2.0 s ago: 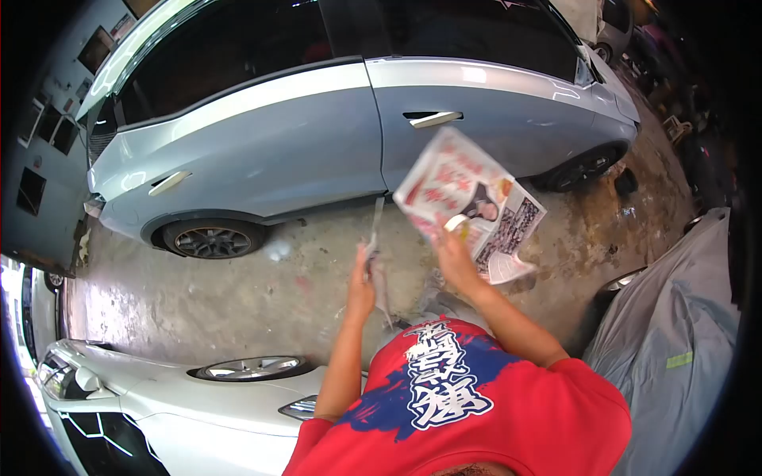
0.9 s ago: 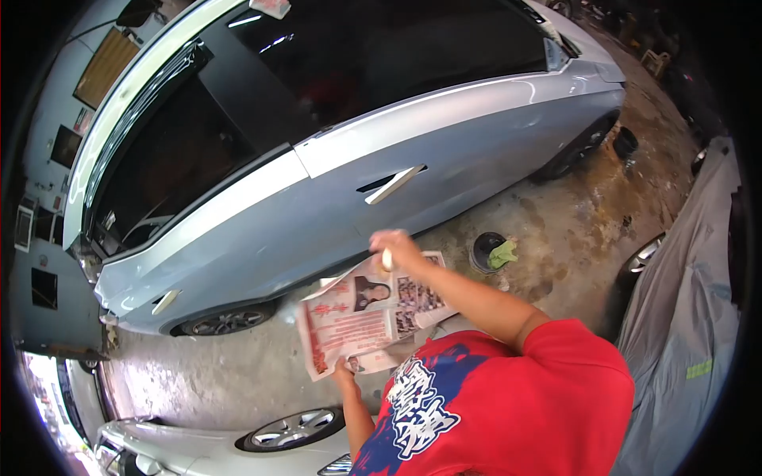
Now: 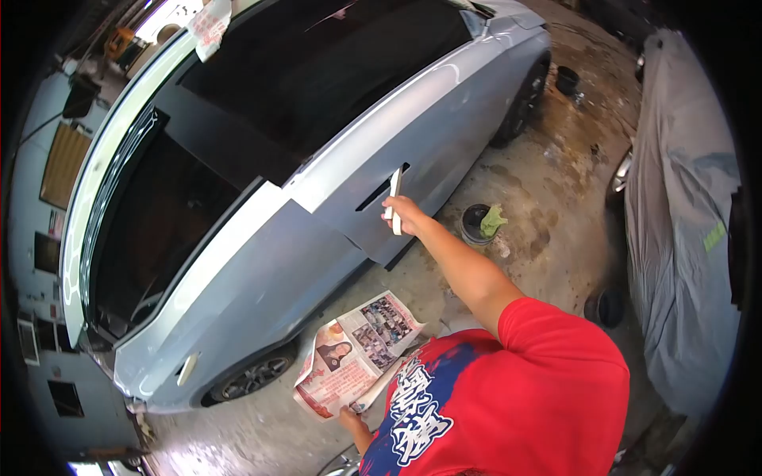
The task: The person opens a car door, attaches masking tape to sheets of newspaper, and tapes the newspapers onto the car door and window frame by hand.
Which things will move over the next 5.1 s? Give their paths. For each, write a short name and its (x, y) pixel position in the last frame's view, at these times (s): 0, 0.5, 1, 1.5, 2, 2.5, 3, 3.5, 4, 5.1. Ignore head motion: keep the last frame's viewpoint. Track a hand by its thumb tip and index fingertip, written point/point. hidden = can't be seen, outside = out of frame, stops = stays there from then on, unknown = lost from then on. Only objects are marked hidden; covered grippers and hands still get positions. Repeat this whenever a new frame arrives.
large red-printed newspaper sheet: (355, 350) (360, 348) (357, 345) (359, 348) (358, 332) (361, 271) (359, 188) (341, 135) (322, 127) (297, 94)
small folded newspaper: (379, 387) (367, 377) hidden hidden hidden hidden hidden hidden (315, 170) (314, 156)
roll of masking tape: (396, 221) (491, 282) (575, 349) (652, 421) (655, 420) (655, 390) (640, 405) (537, 400) (458, 251) (363, 99)
silver-blue front car door: (381, 131) (429, 168) (543, 211) (595, 251) (592, 236) (580, 202) (572, 188) stops
left hand: (347, 405)/(347, 401) (337, 382)/(339, 379) (332, 371)/(334, 372) (334, 372)/(337, 375) (341, 352)/(342, 352) (330, 272)/(333, 270) (325, 186)/(328, 188) (303, 135)/(308, 136) (284, 142)/(288, 148) (314, 109)/(305, 101)
right hand: (382, 202)/(387, 202) (476, 263)/(479, 264) (568, 303)/(571, 304) (665, 412)/(673, 389) (663, 399)/(671, 378) (668, 381)/(669, 371) (655, 406)/(658, 387) (558, 384)/(563, 387) (443, 234)/(456, 237) (332, 123)/(348, 100)

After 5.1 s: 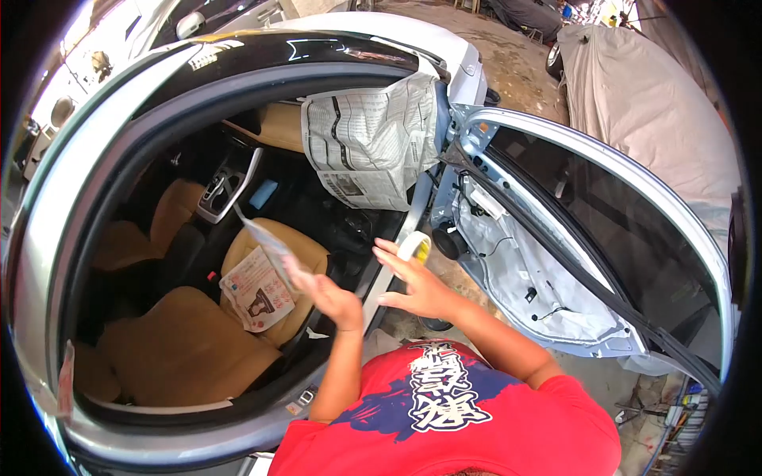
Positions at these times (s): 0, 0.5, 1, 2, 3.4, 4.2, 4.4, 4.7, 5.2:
large red-printed newspaper sheet: (272, 250) (438, 297) (482, 341) (473, 330) (458, 250) (475, 291) (478, 303) (432, 297) (465, 265)
roll of masking tape: (414, 249) (478, 283) (508, 311) (513, 320) (503, 261) (542, 270) (540, 281) (537, 294) (487, 293)
left hand: (318, 275)/(291, 260) (437, 318)/(417, 287) (480, 329)/(485, 311) (509, 306)/(517, 280) (434, 101)/(428, 95) (417, 258)/(421, 259) (415, 286)/(421, 280) (378, 284)/(384, 281) (452, 304)/(454, 299)
right hand: (380, 302)/(377, 250) (457, 303)/(446, 289) (487, 332)/(480, 321) (496, 343)/(488, 330) (482, 266)/(481, 263) (527, 281)/(518, 275) (524, 291)/(517, 285) (513, 292)/(519, 280) (459, 317)/(461, 296)

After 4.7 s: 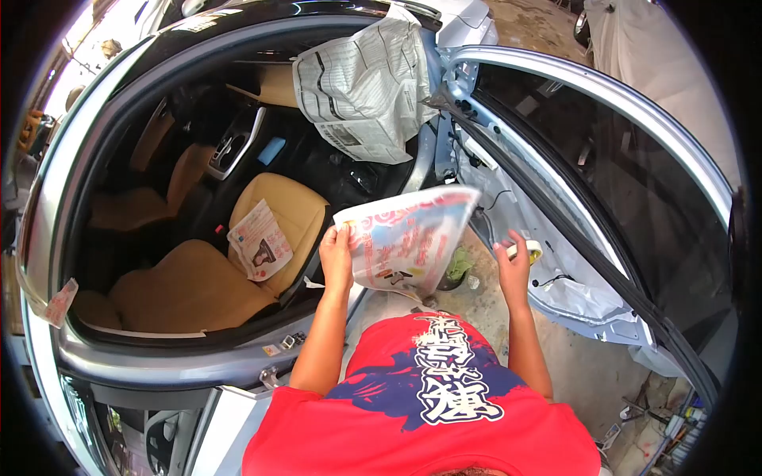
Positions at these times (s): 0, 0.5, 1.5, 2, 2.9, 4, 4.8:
large red-printed newspaper sheet: (402, 242) (428, 205) (437, 276) (389, 328) (380, 395) (375, 364) (414, 327)
roll of masking tape: (526, 251) (452, 238) hidden hidden hidden hidden hidden
silver-blue front car door: (583, 202) (583, 202) (602, 218) (601, 228) (397, 349) (573, 267) (604, 227)
left hand: (345, 225)/(353, 223) (412, 247)/(418, 243) (411, 297)/(413, 301) (409, 343)/(407, 339) (368, 396)/(372, 392) (382, 366)/(383, 367) (370, 312)/(374, 317)
right hand: (497, 246)/(507, 233) (418, 262)/(421, 238) unknown

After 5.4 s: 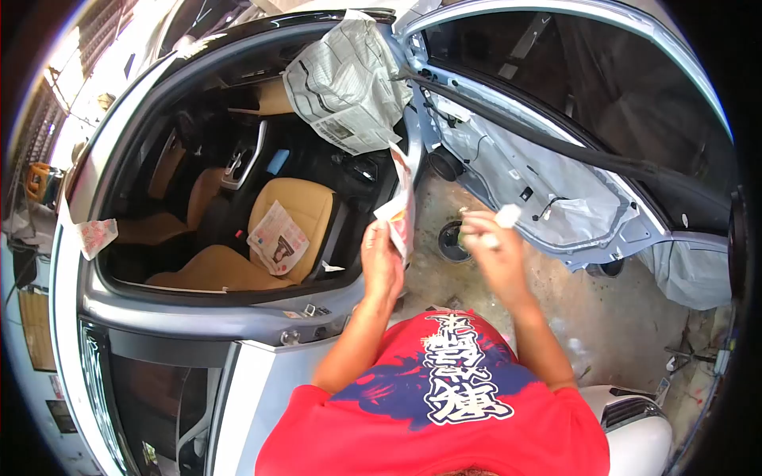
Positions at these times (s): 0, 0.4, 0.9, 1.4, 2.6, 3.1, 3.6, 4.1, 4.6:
large red-printed newspaper sheet: (400, 208) (416, 183) (441, 195) (453, 197) (444, 203) (455, 209) (457, 213) (444, 213) (445, 213)
roll of masking tape: (502, 221) (457, 220) (480, 226) (481, 228) (494, 233) (493, 235) stops
left hand: (380, 221)/(388, 217) (415, 233)/(416, 219) (441, 239)/(438, 229) (435, 238)/(433, 229) (456, 254)/(461, 233) (453, 257)/(456, 242) stops
right hand: (468, 243)/(468, 224) (422, 250)/(425, 222) (443, 248)/(447, 225) (442, 252)/(446, 232) (462, 246)/(462, 238) (460, 249)/(459, 242) (462, 251)/(459, 245) (460, 252)/(462, 244) (463, 253)/(463, 250)

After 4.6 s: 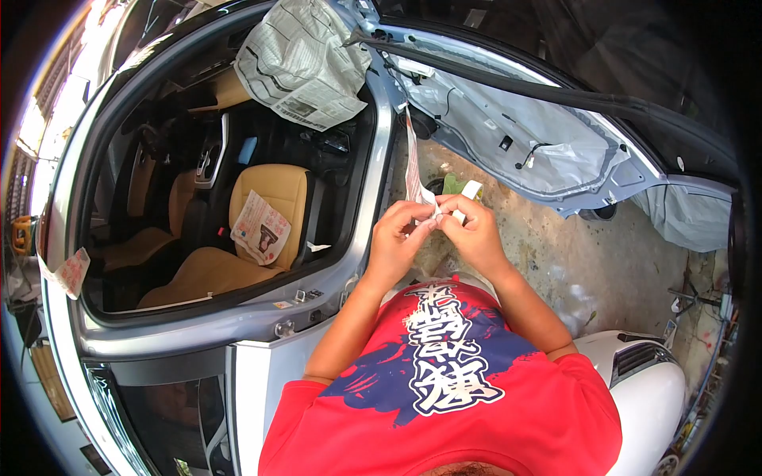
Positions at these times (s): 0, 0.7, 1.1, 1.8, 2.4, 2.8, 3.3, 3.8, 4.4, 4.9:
large red-printed newspaper sheet: (414, 176) (364, 194) (337, 295) (289, 474) outside (211, 472) (216, 467) outside outside (209, 468)
roll of masking tape: (468, 196) (495, 194) (532, 87) (191, 365) (265, 363) (243, 330) (116, 475) outside outside outside
left hand: (430, 223)/(431, 213) (288, 248)/(291, 249) (281, 364)/(282, 361) outside outside (119, 466)/(118, 467) (119, 467)/(111, 467) outside outside (120, 471)/(115, 469)
right hand: (441, 217)/(440, 213) (493, 166)/(492, 161) (492, 92)/(491, 75) (211, 380)/(209, 376) (249, 364)/(251, 359) (236, 336)/(236, 330) (129, 475)/outside (119, 472)/(116, 474) outside outside

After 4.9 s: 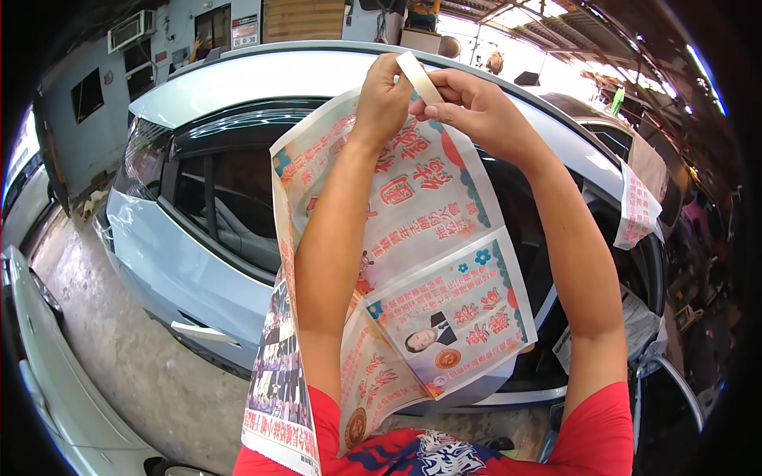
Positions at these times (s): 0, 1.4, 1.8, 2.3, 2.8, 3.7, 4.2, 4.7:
large red-printed newspaper sheet: (383, 276) (382, 274) (379, 275) (365, 282) (376, 270) (385, 277) stops
roll of masking tape: (419, 80) (439, 65) (439, 59) (435, 58) (437, 62) (536, 189) (518, 190) (516, 192)
left hand: (411, 72)/(412, 65) (416, 75)/(413, 73) (416, 73)/(409, 72) (410, 74)/(409, 75) (414, 70)/(408, 66) (426, 66)/(419, 68) (424, 66)/(418, 67) (414, 70)/(418, 69)
right hand: (426, 106)/(415, 87) (427, 75)/(425, 59) (426, 71)/(421, 52) (438, 82)/(422, 64) (421, 83)/(426, 77) (555, 206)/(542, 180) (533, 204)/(521, 181) (530, 204)/(521, 181)

